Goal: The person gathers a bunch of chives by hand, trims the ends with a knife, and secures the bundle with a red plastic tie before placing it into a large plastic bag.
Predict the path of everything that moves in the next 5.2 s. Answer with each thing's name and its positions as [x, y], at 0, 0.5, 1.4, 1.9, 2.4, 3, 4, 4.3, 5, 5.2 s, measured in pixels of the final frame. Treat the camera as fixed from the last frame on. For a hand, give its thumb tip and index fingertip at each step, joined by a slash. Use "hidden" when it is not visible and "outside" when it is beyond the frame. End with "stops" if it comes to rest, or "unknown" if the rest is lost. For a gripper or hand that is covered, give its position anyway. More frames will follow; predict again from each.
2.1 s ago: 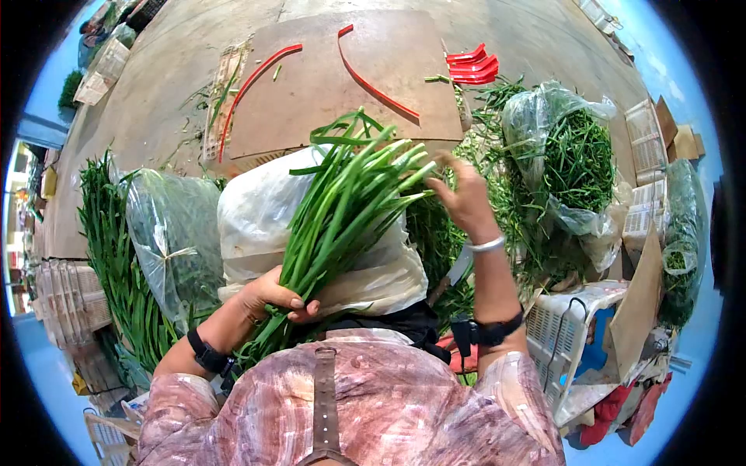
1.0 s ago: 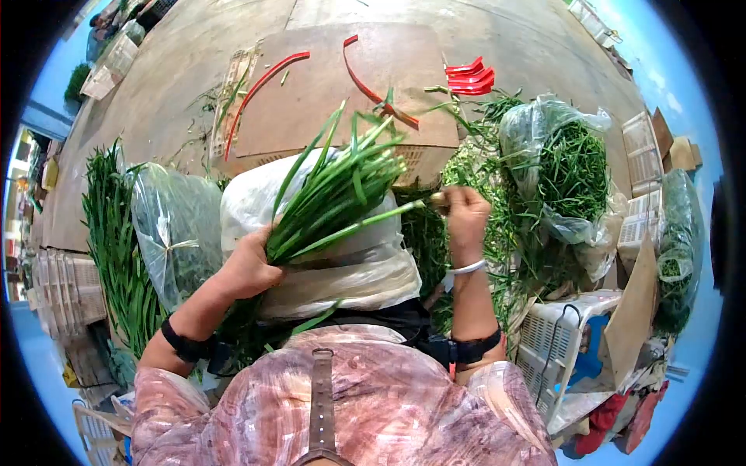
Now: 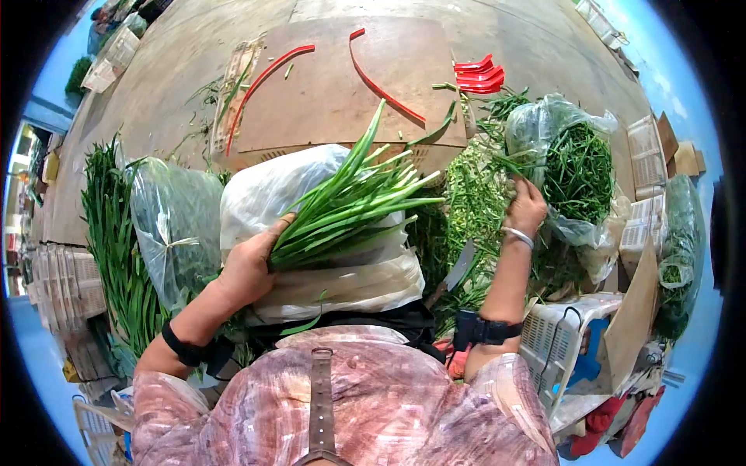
bunch of green chives: [326, 219] [324, 212] [316, 203] [310, 201] [301, 201] [297, 200] stops
left hand: [275, 259]/[290, 212] [264, 245]/[289, 205] [265, 237]/[279, 188] [265, 235]/[276, 186] [259, 240]/[274, 184] [259, 243]/[269, 186] [267, 243]/[277, 189] [266, 242]/[277, 187] [261, 243]/[274, 194] [262, 243]/[274, 196]
right hand: [517, 174]/[514, 174] [391, 178]/[400, 177] [443, 178]/[441, 158] [540, 139]/[533, 133] [377, 162]/[370, 149] [533, 193]/[552, 182] [417, 208]/[416, 203] [417, 199]/[418, 192] [425, 154]/[427, 152] [411, 144]/[410, 138]

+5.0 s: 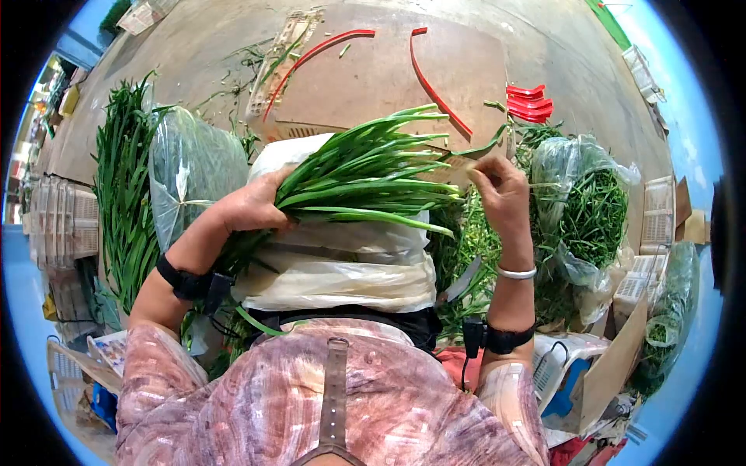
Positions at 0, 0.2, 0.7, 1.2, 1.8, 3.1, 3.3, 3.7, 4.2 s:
bunch of green chives: [332, 182] [332, 183] [336, 182] [332, 182] [327, 199] [271, 94] [512, 176] [571, 216] [503, 188]
left hand: [289, 220]/[311, 173] [290, 220]/[310, 174] [289, 221]/[309, 171] [288, 221]/[308, 175] [290, 229]/[302, 169] [380, 161]/[387, 146] [552, 167]/[595, 177] [551, 154]/[533, 125] [483, 266]/[485, 257]
right hand: [473, 169]/[475, 167] [462, 156]/[462, 150] [455, 181]/[452, 169] [569, 259]/[575, 255] [432, 255]/[430, 238] [381, 187]/[394, 157] [486, 172]/[495, 149] [586, 208]/[580, 175] [513, 155]/[496, 137]

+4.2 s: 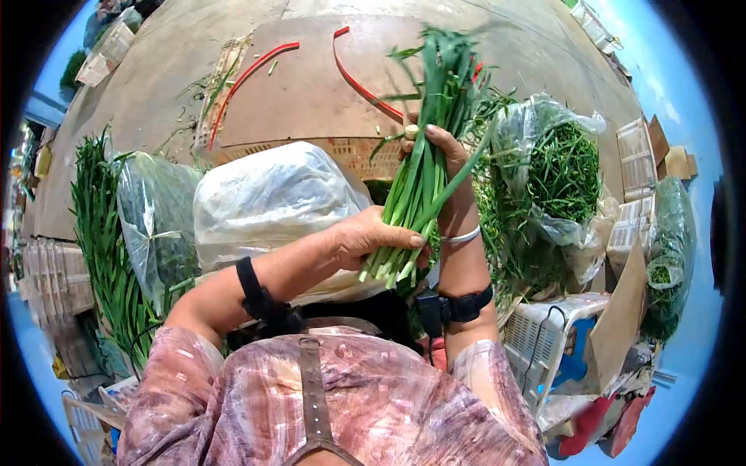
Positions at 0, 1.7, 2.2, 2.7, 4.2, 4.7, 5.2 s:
bunch of green chives: [429, 157] [448, 160] [466, 214] [464, 234] [494, 23] [485, 152] [428, 211]
left hand: [420, 239]/[429, 232] [414, 248]/[419, 239] [434, 265]/[429, 264] [432, 287]/[433, 285] [489, 49]/[461, 24] [403, 173]/[413, 139] [341, 176]/[353, 162]
right hand: [435, 123]/[417, 110] [488, 209]/[427, 166] [433, 327]/[435, 321] [472, 272]/[420, 228] [454, 44]/[447, 39] [467, 141]/[454, 130] [531, 220]/[523, 213]

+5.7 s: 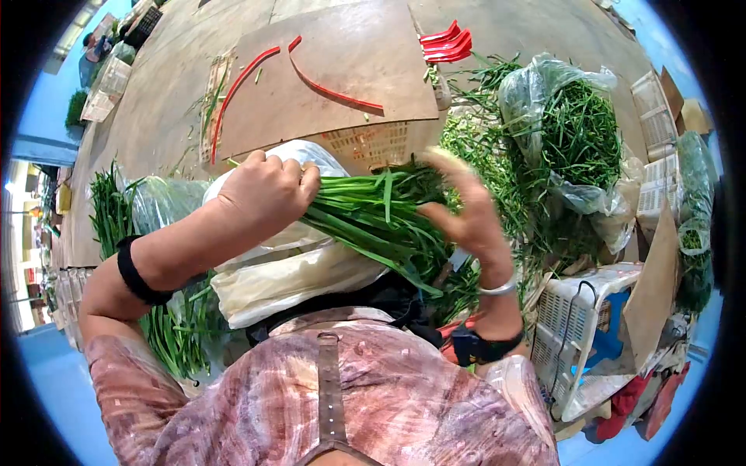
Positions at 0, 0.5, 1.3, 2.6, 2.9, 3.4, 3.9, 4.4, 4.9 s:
bunch of green chives: [356, 216] [326, 213] [312, 212] [324, 33] [320, 31] [351, 21] [456, 39] [429, 16] [319, 42]
red plastic tie: [321, 89] [321, 89] [321, 89] [298, 78] [301, 88] [298, 75] [294, 61] [294, 61] [293, 80]
left hand: [289, 190]/[300, 168] [244, 198]/[255, 175] [249, 199]/[253, 184] [302, 105]/[306, 90] [299, 89]/[290, 76] [287, 51]/[295, 45] [356, 87]/[362, 85] [337, 101]/[337, 79] [296, 96]/[298, 91]
right hand: [427, 207]/[438, 161] [500, 235]/[495, 228] [309, 233]/[290, 170] [326, 43]/[318, 33] [325, 40]/[313, 29] [373, 32]/[356, 22] [474, 57]/[447, 34] [441, 24]/[436, 11] [320, 50]/[314, 42]

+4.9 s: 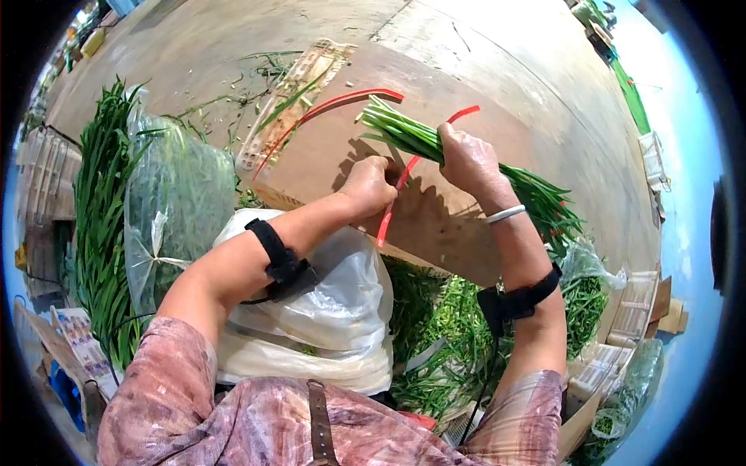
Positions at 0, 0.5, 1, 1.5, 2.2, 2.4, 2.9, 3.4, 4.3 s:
bunch of green chives: [466, 161] [452, 161] [442, 153] [451, 204] [445, 185] stops
red plastic tie: [407, 170] [411, 165] [399, 186] stops
clear plastic bag of chives: [175, 210] [175, 210] [175, 210] [175, 210] [166, 253] [193, 242] [195, 251] [177, 271] [185, 278]
left hand: [395, 185]/[398, 177] [409, 184]/[406, 167] [420, 148]/[410, 138] [528, 80]/[510, 68] [170, 380]/[164, 365] [183, 360]/[195, 359] [197, 368]/[198, 362] [179, 354]/[187, 350] [196, 346]/[195, 340]
right hand: [449, 152]/[450, 138] [432, 150]/[431, 135] [426, 170]/[427, 114] [433, 170]/[437, 118] [153, 255]/[170, 243] [193, 236]/[204, 231] [214, 235]/[220, 231] [192, 240]/[194, 223] [189, 305]/[196, 303]

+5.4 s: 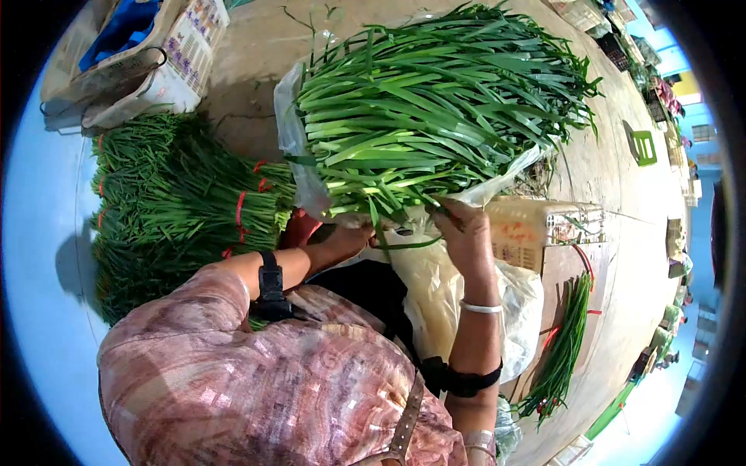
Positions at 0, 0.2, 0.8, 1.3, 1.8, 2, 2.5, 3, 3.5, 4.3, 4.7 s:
clear plastic bag of chives: [460, 200] [454, 196] [409, 199] [280, 161] stops
bunch of green chives: hidden hidden hidden hidden [389, 48] [388, 54] [393, 50] [392, 39] [434, 41] [518, 20] [625, 81]
left hand: [378, 221]/[383, 230] [377, 220]/[383, 230] [388, 225]/[392, 223] [260, 138]/[263, 124] [331, 127]/[324, 69] [328, 143]/[325, 69] [328, 92]/[342, 21] [325, 84]/[324, 48] [330, 70]/[334, 6] [364, 133]/[363, 96] [367, 135]/[370, 78]
right hand: [433, 213]/[433, 193] [464, 197]/[464, 177] [350, 159]/[293, 76] [351, 162]/[315, 96] [364, 146]/[346, 62] [346, 137]/[319, 52] [338, 101]/[338, 24] [346, 81]/[352, 32] [348, 81]/[356, 21] outside unknown

